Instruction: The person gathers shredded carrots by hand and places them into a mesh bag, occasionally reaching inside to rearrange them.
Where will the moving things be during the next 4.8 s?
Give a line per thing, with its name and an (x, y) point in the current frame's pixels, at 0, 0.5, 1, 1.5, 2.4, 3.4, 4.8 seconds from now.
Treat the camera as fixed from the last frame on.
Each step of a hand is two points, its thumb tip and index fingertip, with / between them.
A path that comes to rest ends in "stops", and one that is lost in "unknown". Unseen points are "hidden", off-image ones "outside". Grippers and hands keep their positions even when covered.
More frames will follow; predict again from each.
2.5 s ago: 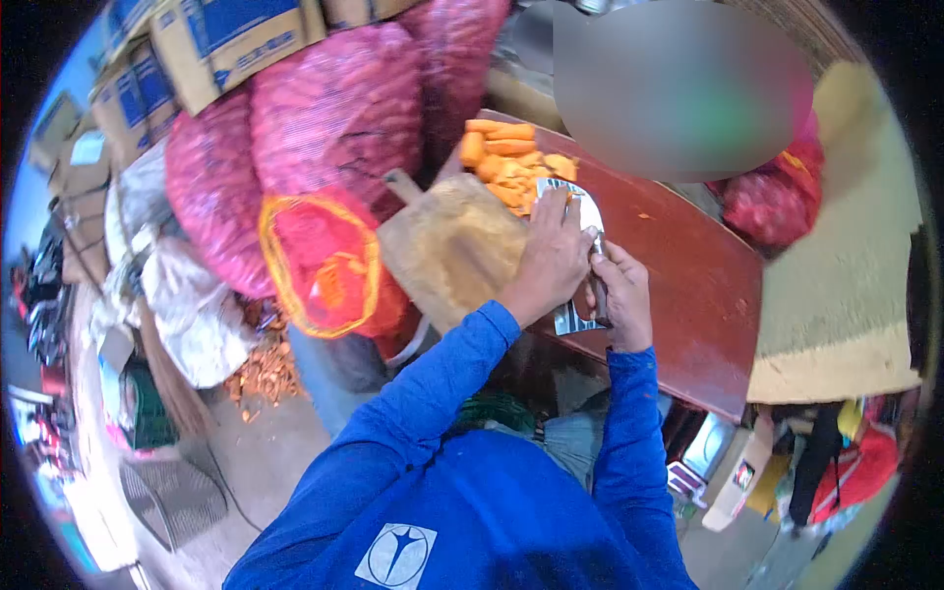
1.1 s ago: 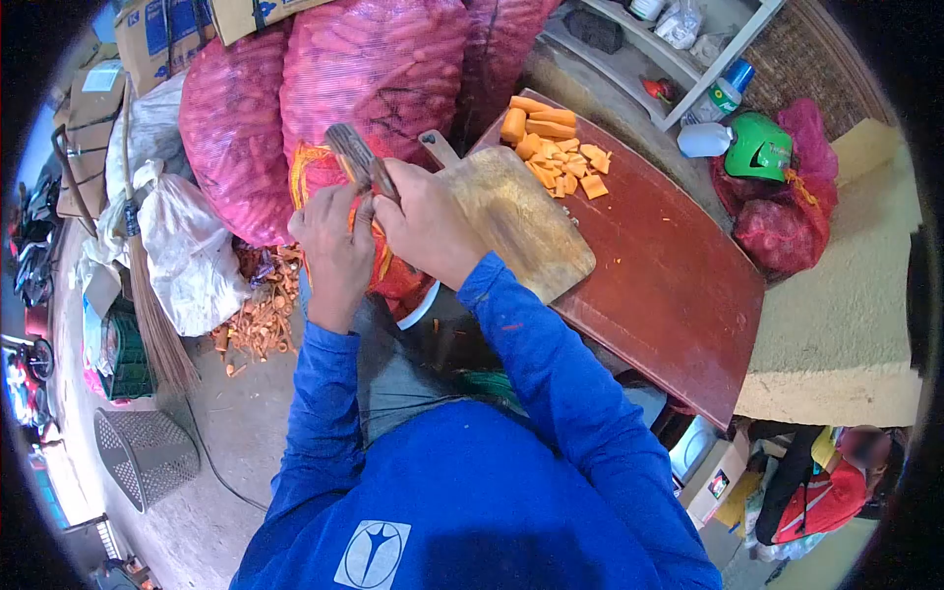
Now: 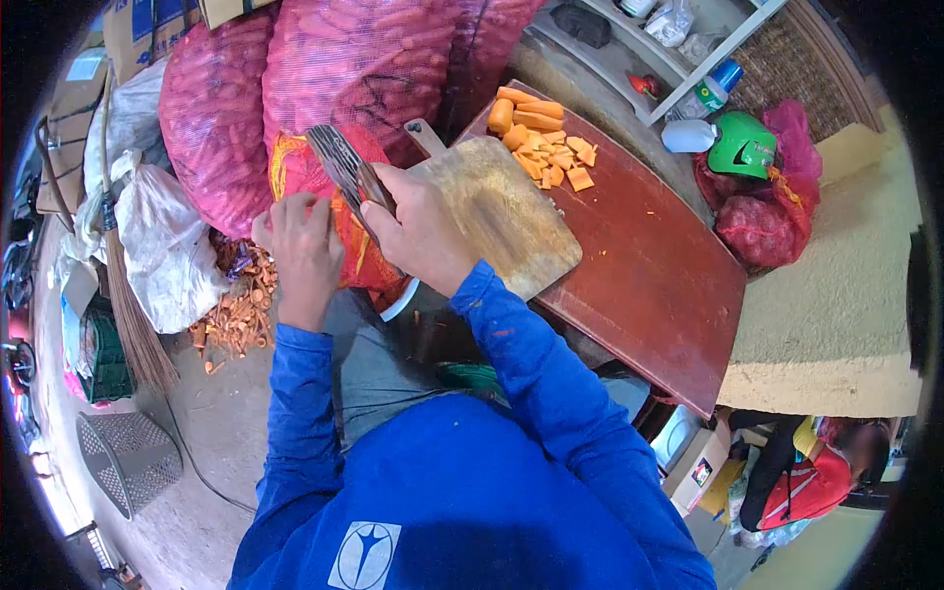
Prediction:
steel cleaver with wooden handle: (348, 174) (345, 183) (538, 248) (648, 292) stops
red mesh bag with yellow rim: (347, 221) (348, 216) (349, 211) (352, 212) (343, 207) (343, 207) (327, 199)
left hand: (335, 218)/(329, 200) (329, 217)/(327, 201) (350, 225)/(349, 207) (352, 221)/(346, 207) (446, 269)/(432, 263) (416, 292)/(404, 283) (260, 221)/(254, 185)
right hand: (371, 207)/(374, 193) (376, 220)/(377, 204) (570, 265)/(566, 242) (666, 298)/(668, 288) (519, 298)/(502, 301) (482, 350)/(482, 340) (363, 120)/(360, 122)

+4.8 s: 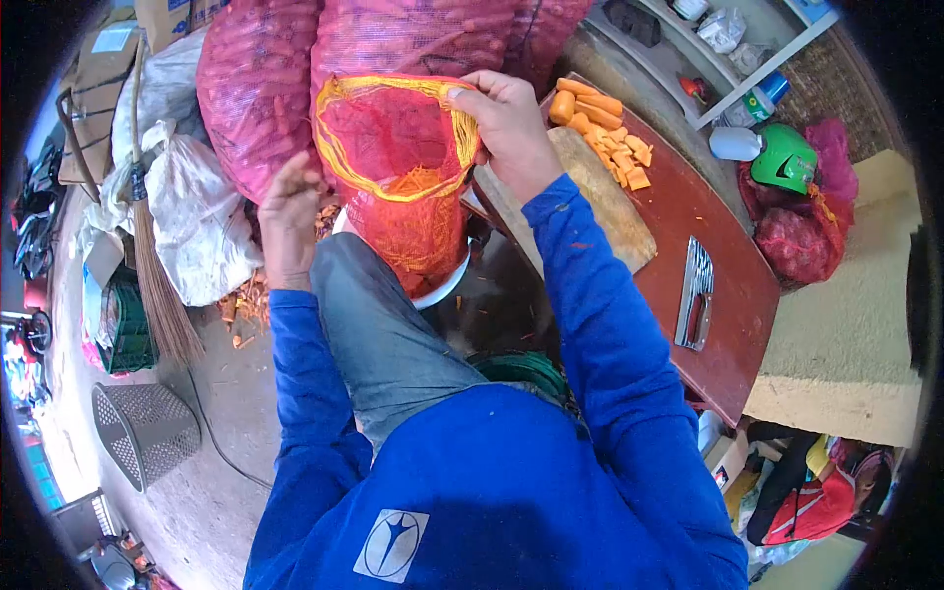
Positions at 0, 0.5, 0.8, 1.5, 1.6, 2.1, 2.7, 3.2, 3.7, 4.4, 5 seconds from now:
red mesh bag with yellow rim: (404, 177) (419, 211) (427, 195) (346, 147) (358, 154) (376, 138) (388, 158) (393, 138) (391, 126) stops
left hand: (317, 195)/(311, 157) (439, 167)/(439, 153) (422, 152)/(423, 136) (286, 85)/(292, 72) (295, 93)/(293, 80) (328, 71)/(327, 56) (318, 106)/(321, 104) (382, 128)/(368, 111) (438, 169)/(434, 161) (524, 127)/(508, 155) (547, 88)/(526, 111)
right hand: (446, 98)/(441, 99) (433, 130)/(415, 117) (429, 262)/(442, 205) (343, 98)/(329, 88) (365, 102)/(363, 97) (380, 103)/(372, 90) (445, 280)/(441, 267) (538, 375)/(538, 357) (561, 369)/(560, 351) (684, 359)/(672, 350) (685, 331)/(671, 322)

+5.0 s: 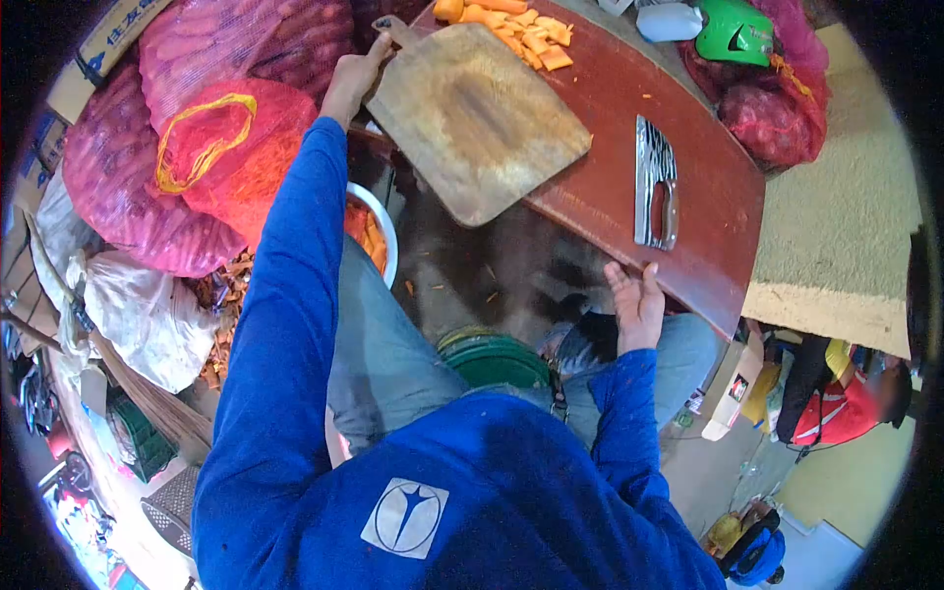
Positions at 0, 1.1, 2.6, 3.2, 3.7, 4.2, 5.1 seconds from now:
white basin of peeled carrots: (358, 236) (325, 269) (292, 282) (277, 293) stops
green plastic stool: (494, 364) (494, 364) (494, 364) (489, 364) (493, 366) (485, 354) (519, 337)
left hand: (391, 35)/(384, 68) (292, 305)/(290, 304) (255, 318)/(252, 321) (379, 383)/(370, 369) (397, 362)/(390, 350) (407, 380)/(401, 372) (388, 348)/(384, 349)
right hand: (657, 264)/(638, 255) (325, 212)/(323, 162) (212, 174)/(224, 136) (464, 363)/(475, 332) (462, 364)/(477, 339) (471, 367)/(468, 335) (503, 332)/(497, 304)

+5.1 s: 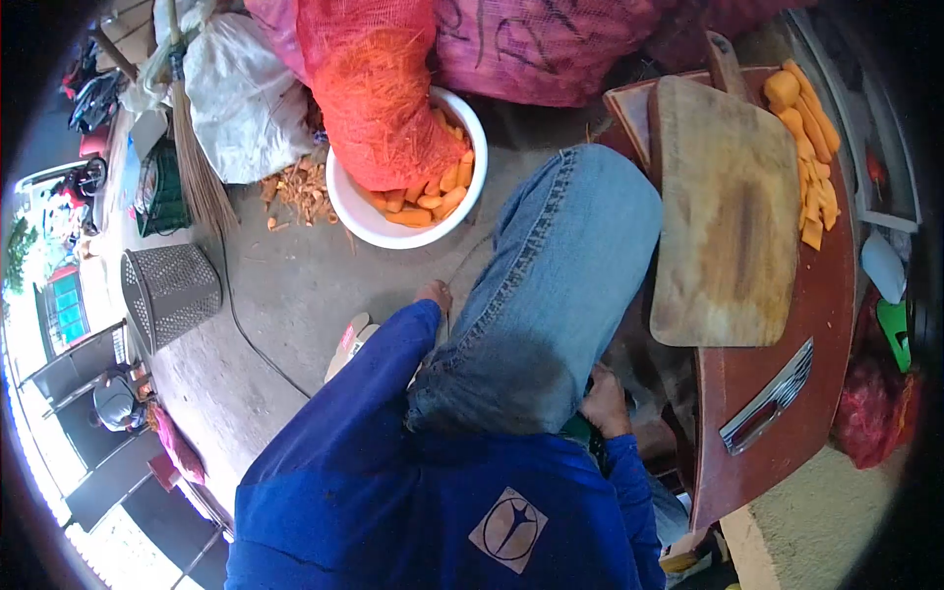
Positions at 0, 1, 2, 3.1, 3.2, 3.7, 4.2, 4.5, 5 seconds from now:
left hand: (451, 295)/(447, 292) (381, 289)/(370, 280) (413, 361)/(423, 349) (474, 260)/(480, 259) (467, 230)/(478, 230) (631, 335)/(670, 313) (748, 377)/(770, 361) (778, 246)/(788, 221) (718, 71)/(693, 81)

